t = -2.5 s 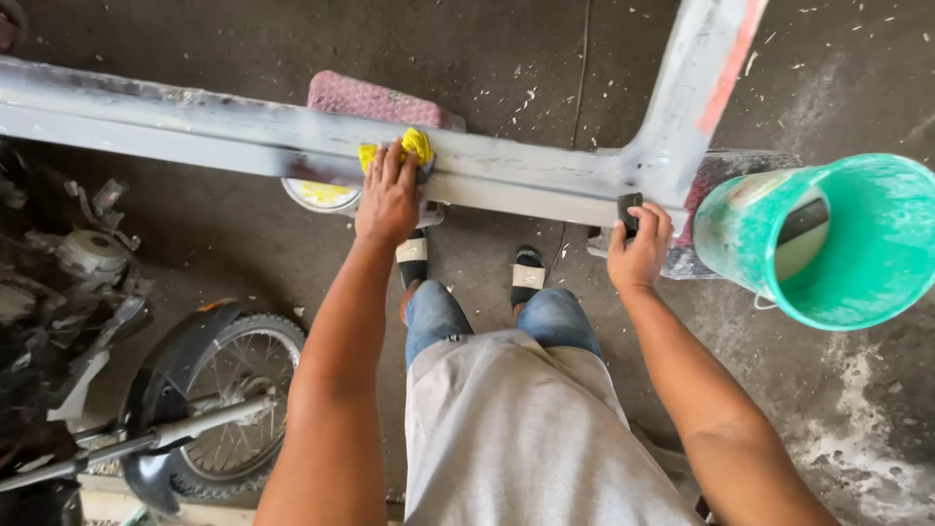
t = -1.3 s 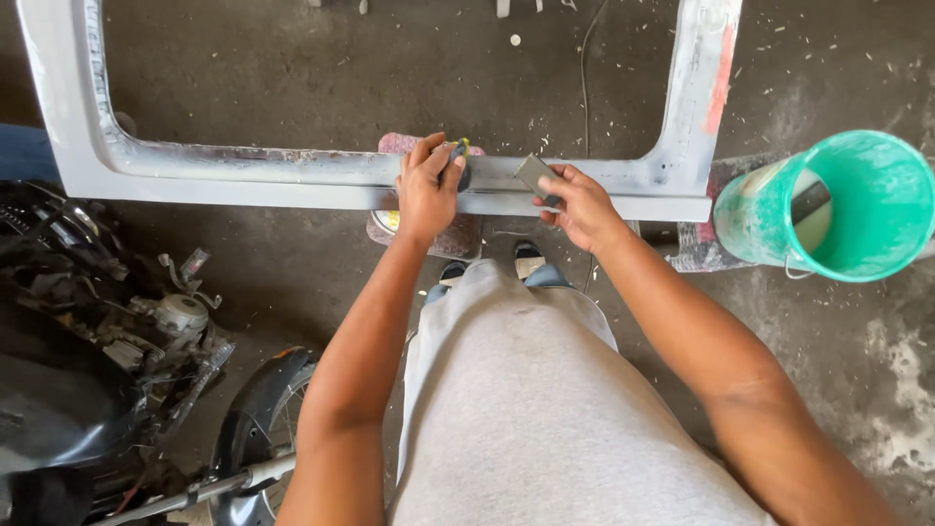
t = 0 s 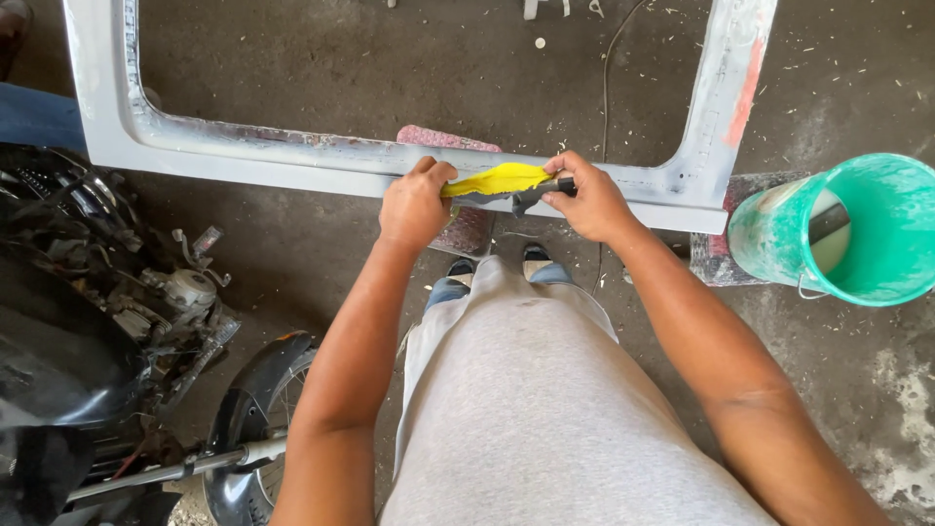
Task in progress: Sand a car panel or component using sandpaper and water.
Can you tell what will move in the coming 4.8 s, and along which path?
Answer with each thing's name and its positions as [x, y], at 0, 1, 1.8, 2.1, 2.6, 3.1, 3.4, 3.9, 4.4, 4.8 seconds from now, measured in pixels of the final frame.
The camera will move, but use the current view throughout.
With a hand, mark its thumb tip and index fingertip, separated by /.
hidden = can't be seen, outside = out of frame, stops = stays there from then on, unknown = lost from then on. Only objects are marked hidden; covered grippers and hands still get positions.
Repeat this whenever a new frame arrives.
gray and yellow cloth: [495, 183] [488, 189] [493, 180] [496, 173] [491, 182] [492, 180] [495, 180] [497, 184] [500, 177] [484, 166]
dark sandpaper block: [544, 191] [513, 189] [554, 175] [554, 173] [539, 203] [526, 192] [532, 189] [539, 181] [560, 158] [530, 215]
left hand: [443, 200]/[453, 176] [499, 157]/[500, 167] [473, 184]/[491, 134] [475, 175]/[497, 135] [493, 172]/[493, 158] [492, 180]/[496, 166] [494, 183]/[507, 158] [483, 181]/[498, 163] [478, 178]/[483, 144] [473, 153]/[466, 124]
right hand: [543, 200]/[547, 175] [513, 200]/[506, 162] [551, 187]/[544, 169] [552, 185]/[544, 166] [539, 214]/[530, 182] [525, 205]/[519, 182] [533, 202]/[528, 179] [538, 193]/[533, 175] [559, 173]/[557, 151] [533, 219]/[528, 198]

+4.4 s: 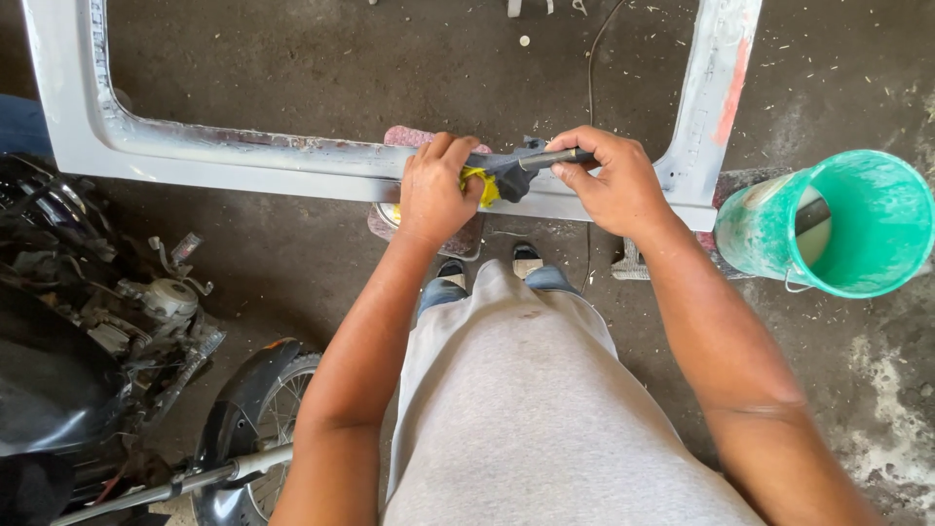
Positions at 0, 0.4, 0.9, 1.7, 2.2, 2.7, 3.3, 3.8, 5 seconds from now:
gray and yellow cloth: [494, 178] [477, 166] [486, 160] [495, 174] [503, 163] [510, 154] [495, 142] [495, 138] [503, 176]
dark sandpaper block: [555, 158] [525, 215] [530, 186] [524, 185] [533, 180] [510, 198] [553, 170] [560, 163] [536, 147]
left hand: [471, 180]/[475, 144] [465, 153]/[457, 124] [485, 158]/[497, 146] [487, 174]/[498, 161] [507, 151]/[511, 148] [515, 144]/[519, 142] [447, 117]/[457, 114] [456, 102]/[463, 102] [470, 170]/[508, 188]
right hand: [555, 173]/[552, 150] [528, 220]/[522, 198] [533, 197]/[523, 181] [524, 201]/[515, 180] [535, 195]/[524, 175] [512, 208]/[505, 188] [552, 184]/[546, 162] [559, 176]/[552, 157] [544, 160]/[538, 135]

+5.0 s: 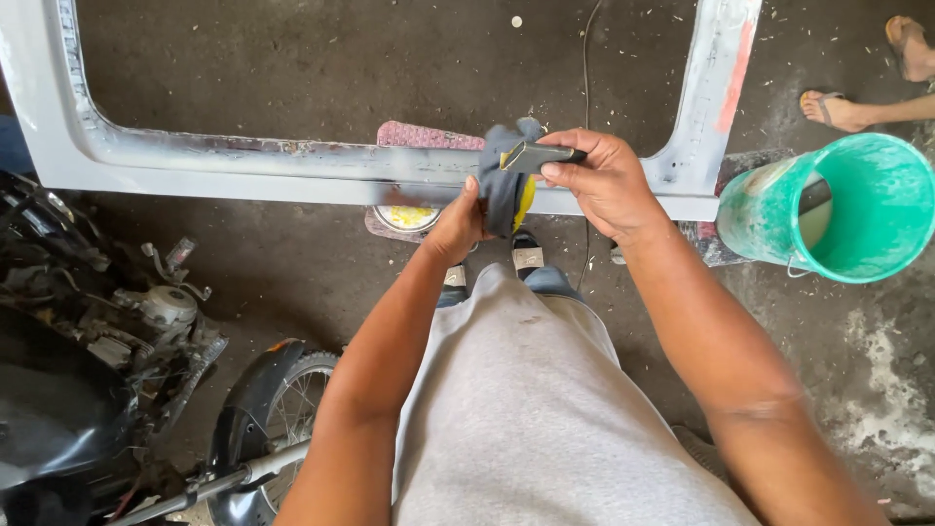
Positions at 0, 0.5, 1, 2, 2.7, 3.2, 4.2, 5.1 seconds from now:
gray and yellow cloth: [505, 181] [496, 164] [495, 160] [457, 164] [350, 166] [297, 171] [251, 159] [234, 156]
dark sandpaper block: [542, 156] [550, 156] [581, 136] [523, 170] [500, 172] [363, 159] [349, 171] [293, 175]
left hand: [469, 173]/[508, 188] [516, 195]/[509, 183] [480, 161]/[488, 165] [454, 200]/[424, 154] [378, 180]/[362, 154] [321, 184]/[310, 159] [279, 163]/[252, 152] [247, 172]/[230, 149]
right hand: [551, 170]/[544, 144] [556, 171]/[552, 148] [584, 145]/[587, 125] [521, 178]/[524, 168] [501, 178]/[499, 163] [373, 175]/[359, 157] [355, 189]/[344, 174] [306, 190]/[292, 182]

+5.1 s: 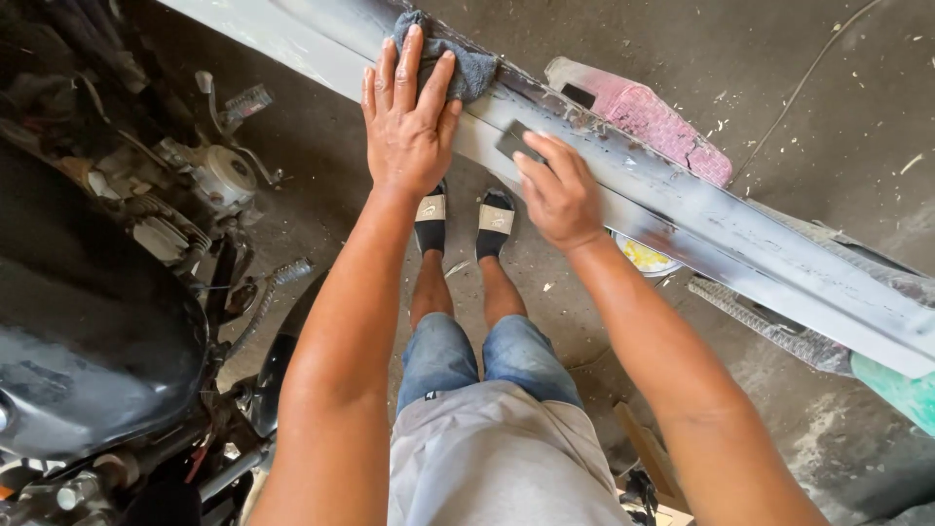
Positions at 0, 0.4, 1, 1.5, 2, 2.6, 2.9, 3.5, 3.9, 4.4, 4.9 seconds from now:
gray and yellow cloth: [443, 61] [442, 55] [447, 55] [439, 55] [434, 58] [435, 59] [435, 60] [562, 146] [638, 172] [599, 193] [504, 112]
dark sandpaper block: [523, 145] [495, 151] [480, 137] [548, 173] [633, 216] [637, 225] [498, 151] [678, 221] [602, 185] [441, 121] [336, 53]
left hand: [455, 101]/[450, 55] [456, 98]/[448, 51] [457, 101]/[449, 51] [460, 100]/[447, 51] [461, 101]/[440, 53] [465, 103]/[442, 55] [463, 107]/[442, 56] [585, 198]/[576, 145] [606, 208]/[589, 154] [450, 143]/[450, 97] [399, 96]/[351, 40]
right hand: [527, 172]/[522, 159] [506, 169]/[491, 153] [489, 165]/[475, 151] [545, 190]/[537, 179] [625, 233]/[622, 223] [628, 240]/[622, 230] [516, 180]/[505, 166] [664, 233]/[676, 224] [627, 203]/[627, 190] [575, 206]/[616, 171] [488, 124]/[484, 76]

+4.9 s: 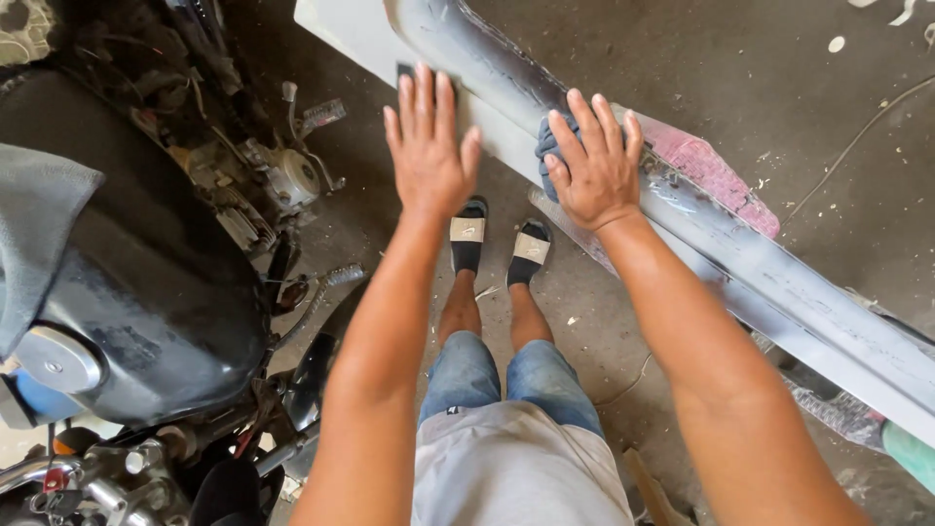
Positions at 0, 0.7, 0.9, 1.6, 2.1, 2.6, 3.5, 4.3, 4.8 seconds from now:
dark sandpaper block: [425, 83] [486, 132] [387, 56] [425, 55] [483, 111] [506, 125] [441, 85] [369, 42] [421, 85]
left hand: [473, 126]/[440, 74] [515, 181]/[500, 130] [447, 95]/[409, 48] [424, 90]/[441, 47] [475, 131]/[495, 99] [504, 146]/[516, 113] [434, 107]/[457, 69] [436, 91]/[393, 38] [483, 127]/[445, 80]

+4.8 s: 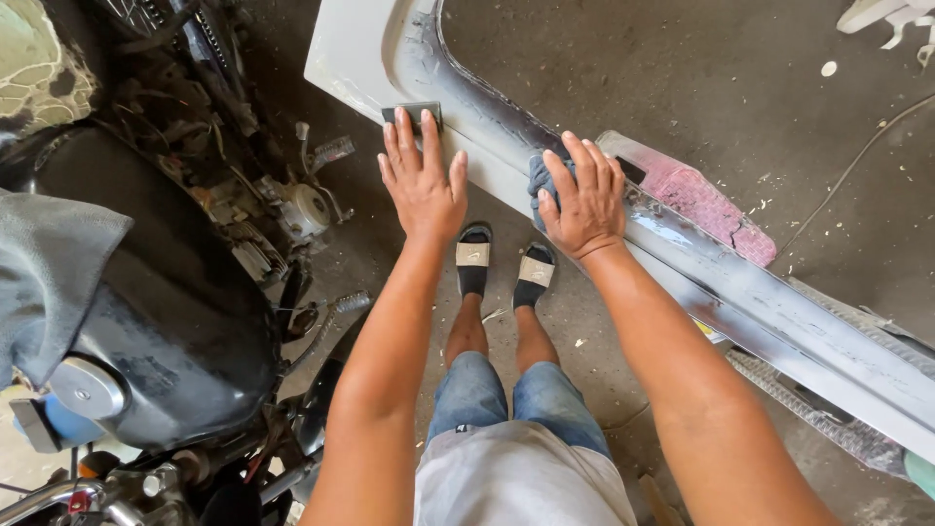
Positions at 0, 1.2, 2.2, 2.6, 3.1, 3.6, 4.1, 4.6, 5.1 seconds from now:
gray and yellow cloth: [557, 184] [657, 273] [657, 280] [658, 279] [658, 281] [659, 281] [654, 281] [666, 297] [825, 483]
dark sandpaper block: [412, 120] [580, 244] [578, 270] [529, 227] [501, 194] [470, 166] [491, 180] [593, 276] [747, 401]
left hand: [473, 158]/[435, 115] [606, 296]/[594, 243] [606, 317]/[596, 271] [566, 262]/[544, 222] [541, 226]/[512, 184] [479, 207]/[484, 162] [491, 206]/[509, 188] [593, 285]/[595, 263] [751, 413]/[767, 402]
right hand: [542, 194]/[548, 155] [633, 297]/[659, 260] [641, 300]/[659, 265] [641, 299]/[659, 263] [641, 302]/[660, 265] [641, 305]/[660, 269] [636, 305]/[655, 271] [660, 303]/[675, 281] [822, 484]/[873, 464]

